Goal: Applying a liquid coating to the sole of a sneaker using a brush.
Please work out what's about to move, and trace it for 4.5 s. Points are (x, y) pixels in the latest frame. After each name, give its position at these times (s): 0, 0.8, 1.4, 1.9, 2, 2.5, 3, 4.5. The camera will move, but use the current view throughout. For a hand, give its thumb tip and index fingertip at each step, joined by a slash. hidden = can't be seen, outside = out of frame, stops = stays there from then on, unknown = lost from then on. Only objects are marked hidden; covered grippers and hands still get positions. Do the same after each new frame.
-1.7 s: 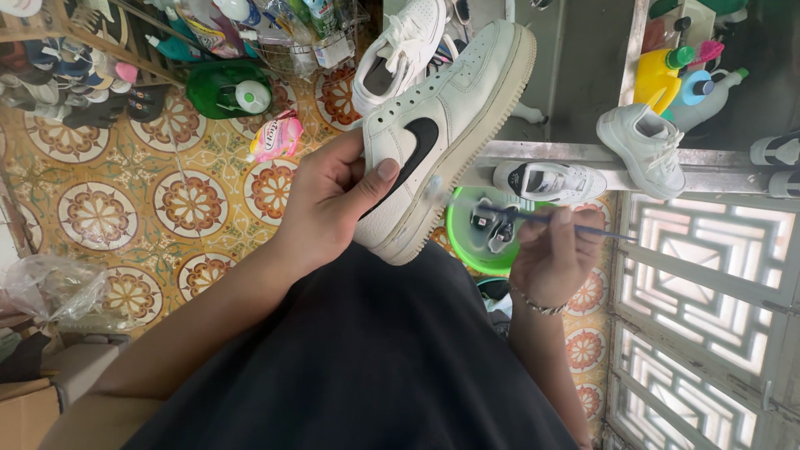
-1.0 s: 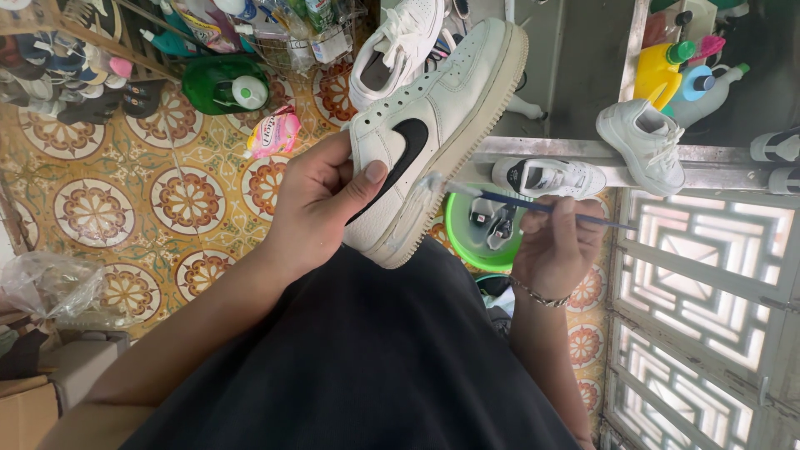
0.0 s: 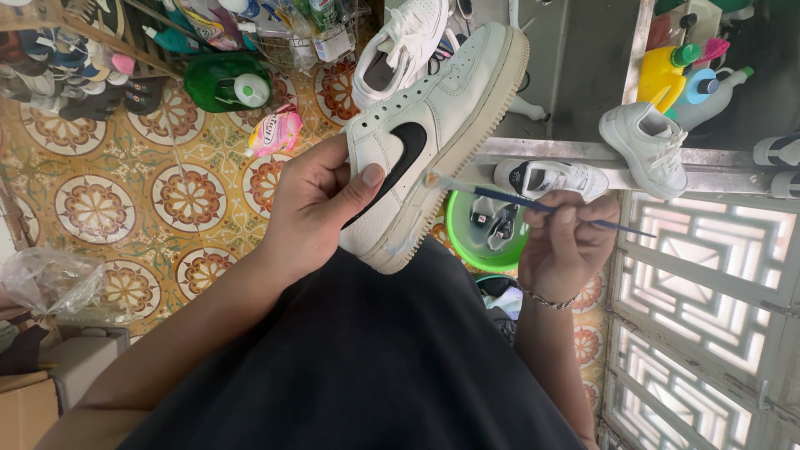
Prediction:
white sneaker with black swoosh: (430, 144) (417, 148) (332, 127) (306, 135) (310, 133) (336, 117) (407, 119) (408, 135)
thin blue paintbrush: (540, 207) (550, 221) (503, 188) (437, 175) (442, 176) (490, 181) (524, 202) (563, 204)
left hand: (375, 171)/(393, 149) (366, 174)/(382, 151) (314, 146)/(322, 128) (281, 152)/(285, 133) (283, 152)/(288, 133) (309, 135)/(316, 117) (360, 140)/(371, 123) (342, 162)/(363, 143)
right hand: (562, 212)/(581, 212) (563, 221)/(585, 221) (512, 187)/(522, 189) (425, 172)/(432, 173) (430, 170)/(437, 173) (508, 180)/(514, 182) (552, 198)/(561, 202) (600, 199)/(596, 216)

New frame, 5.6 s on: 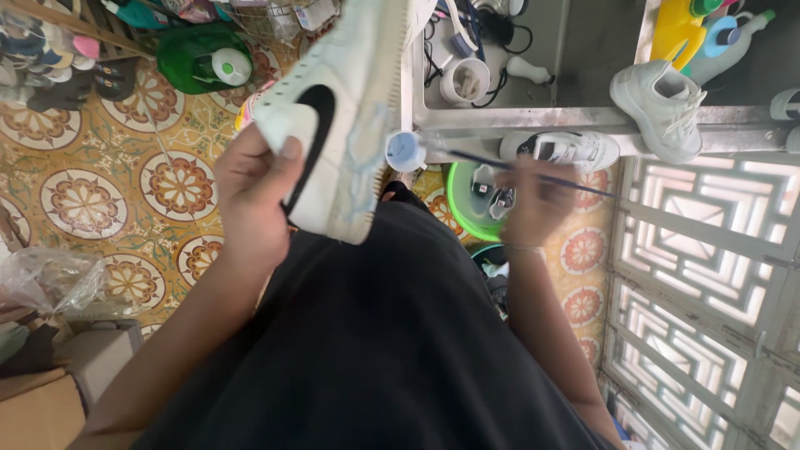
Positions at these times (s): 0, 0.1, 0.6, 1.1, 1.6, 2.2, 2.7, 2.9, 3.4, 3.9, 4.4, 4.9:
white sneaker with black swoosh: (340, 122) (302, 122) (285, 130) (293, 122) (295, 117) (294, 115) (296, 110) (297, 110) (298, 113) (308, 105) (353, 97) (381, 109)
thin blue paintbrush: (515, 170) (459, 171) (430, 163) (428, 163) (433, 161) (427, 160) (433, 158) (431, 158) (433, 160) (472, 160) (492, 201) (518, 204)
left hand: (299, 143)/(312, 120) (267, 142)/(276, 115) (246, 158)/(255, 136) (254, 150)/(265, 126) (255, 144)/(268, 121) (256, 142)/(266, 119) (255, 137)/(267, 115) (257, 136)/(268, 113) (259, 137)/(270, 115) (268, 133)/(277, 110) (323, 114)/(335, 96) (352, 123)/(364, 110)
right hand: (523, 159)/(533, 170) (451, 160)/(460, 165) (419, 155)/(427, 158) (417, 156)/(425, 158) (418, 154)/(424, 155) (416, 153)/(427, 154) (419, 151)/(424, 154) (418, 152)/(423, 153) (419, 153)/(427, 156) (476, 152)/(482, 158) (519, 196)/(533, 193) (539, 206)/(560, 200)

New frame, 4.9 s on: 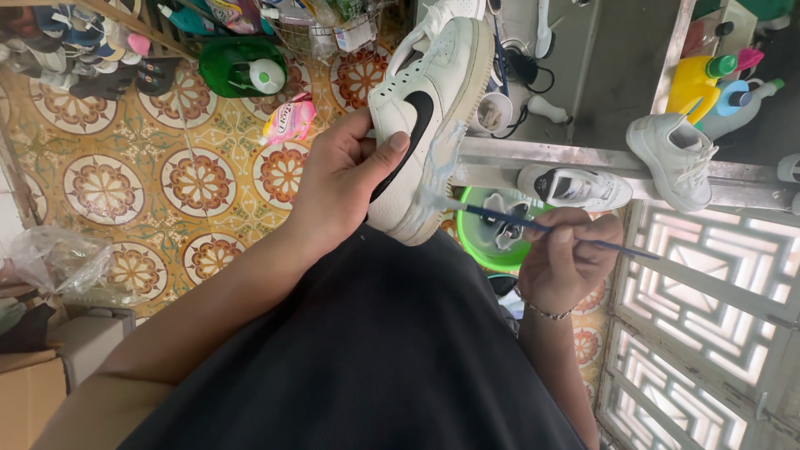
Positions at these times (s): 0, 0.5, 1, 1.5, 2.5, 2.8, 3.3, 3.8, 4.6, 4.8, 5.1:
white sneaker with black swoosh: (428, 127) (429, 129) (447, 132) (462, 140) (443, 159) (426, 153) (339, 120) (361, 128) (414, 150) (414, 153) (410, 159)
thin blue paintbrush: (540, 229) (553, 235) (562, 231) (596, 243) (613, 235) (611, 199) (462, 182) (495, 182) (558, 205) (566, 213) (557, 231)
left hand: (402, 137)/(410, 127) (398, 141)/(408, 124) (388, 155)/(404, 132) (392, 167)/(412, 134) (396, 174)/(410, 152) (384, 162)/(398, 143) (317, 147)/(323, 124) (335, 136)/(338, 121) (383, 145)/(383, 137) (383, 148)/(383, 140) (379, 155)/(379, 148)
right hand: (560, 233)/(580, 230) (581, 226)/(588, 236) (602, 224)/(605, 233) (630, 237)/(636, 243) (621, 223)/(633, 232) (632, 201)/(643, 211) (453, 178)/(460, 179) (503, 173)/(508, 181) (579, 209)/(594, 214) (581, 215)/(602, 221) (576, 228)/(599, 237)

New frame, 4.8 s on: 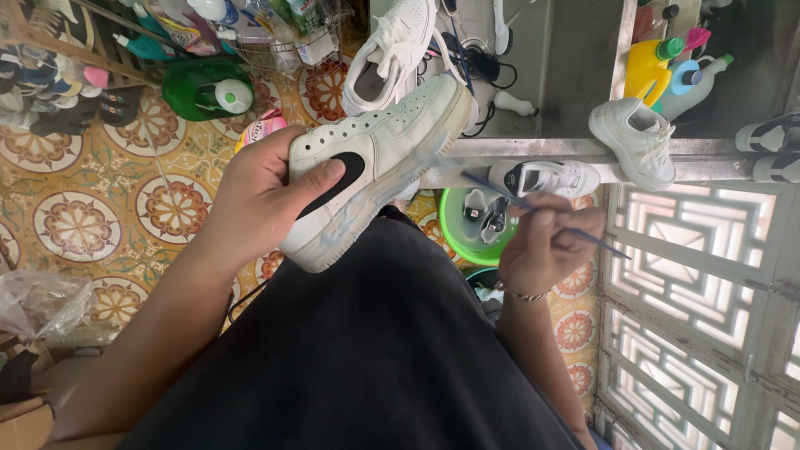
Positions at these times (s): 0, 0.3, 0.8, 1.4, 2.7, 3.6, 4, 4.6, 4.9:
white sneaker with black swoosh: (372, 169) (370, 175) (368, 180) (368, 185) (296, 127) (360, 171) (363, 179) (357, 189) (358, 193)
thin blue paintbrush: (531, 209) (524, 228) (526, 224) (555, 211) (428, 185) (534, 187) (544, 215) (555, 210) (558, 205)
left hand: (340, 167)/(341, 159) (338, 174)/(339, 166) (335, 176)/(340, 164) (333, 182)/(336, 171) (267, 167)/(269, 139) (318, 166)/(298, 170) (317, 171)/(298, 177) (306, 172)/(286, 176) (305, 176)/(285, 181)
right hand: (545, 210)/(565, 214) (541, 224)/(564, 229) (548, 222)/(571, 226) (581, 212)/(585, 223) (417, 179)/(426, 184) (566, 187)/(566, 191) (562, 218)/(582, 221) (580, 218)/(598, 221) (585, 214)/(595, 218)

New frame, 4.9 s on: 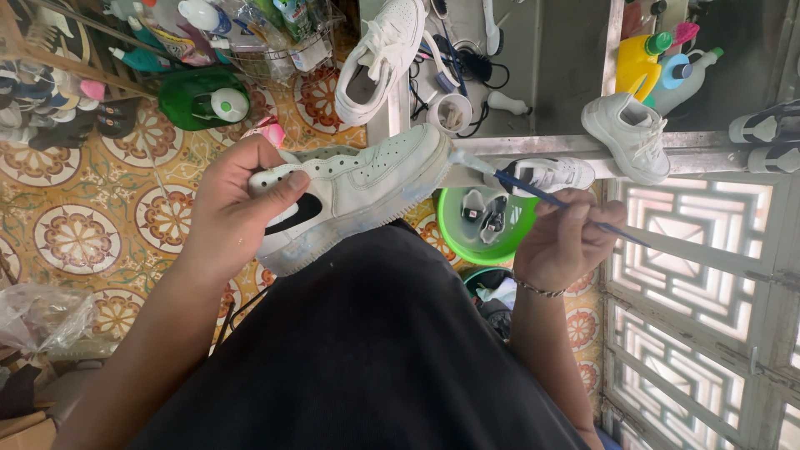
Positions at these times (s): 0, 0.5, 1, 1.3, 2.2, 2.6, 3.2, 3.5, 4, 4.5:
white sneaker with black swoosh: (354, 195) (353, 193) (356, 191) (356, 185) (279, 121) (255, 132) (323, 142) (355, 167) (350, 178) (352, 187)
thin blue paintbrush: (552, 201) (549, 219) (541, 203) (535, 205) (470, 189) (426, 187) (510, 185) (544, 198) (546, 214) (568, 220)
left hand: (301, 179)/(282, 185) (299, 177)/(279, 185) (303, 176)/(282, 185) (306, 172)/(282, 179) (235, 137)/(236, 140) (209, 138)/(229, 121) (295, 182)/(287, 174) (314, 201)/(311, 193) (316, 219)/(305, 218) (309, 229)/(300, 228)
right hand: (578, 208)/(589, 213) (583, 218)/(589, 220) (582, 200)/(577, 211) (578, 204)/(580, 209) (466, 180)/(475, 186) (413, 180)/(424, 187) (547, 183)/(545, 192) (591, 194)/(590, 195) (592, 207)/(605, 205) (605, 219)/(617, 220)

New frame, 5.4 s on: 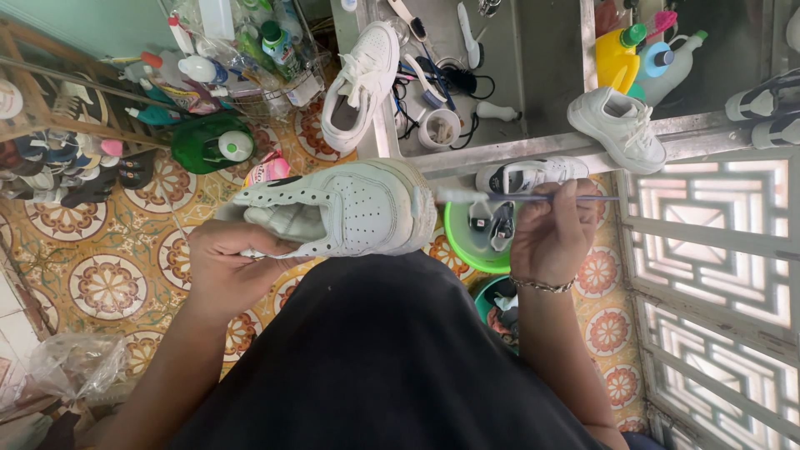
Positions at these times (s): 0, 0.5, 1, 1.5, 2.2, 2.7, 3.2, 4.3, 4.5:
white sneaker with black swoosh: (340, 210) (339, 206) (318, 172) (226, 165) (259, 185) (287, 181) (292, 184) (293, 173) (289, 171)
thin blue paintbrush: (525, 198) (516, 202) (516, 171) (431, 203) (456, 195) (451, 216) (465, 219) (425, 174) (396, 177)
left hand: (300, 253)/(289, 253) (302, 250)/(289, 248) (295, 216)/(283, 210) (190, 178)/(206, 154) (225, 180)/(236, 166) (252, 166)/(262, 158) (255, 171)/(268, 165) (230, 156)/(250, 156) (208, 155)/(260, 147)
right hand: (573, 189)/(568, 194) (565, 181)/(557, 189) (550, 169)/(545, 174) (419, 198)/(428, 198) (463, 186)/(471, 190) (470, 209)/(484, 203) (481, 210)/(498, 204) (406, 198)/(387, 182) (379, 206)/(359, 192)

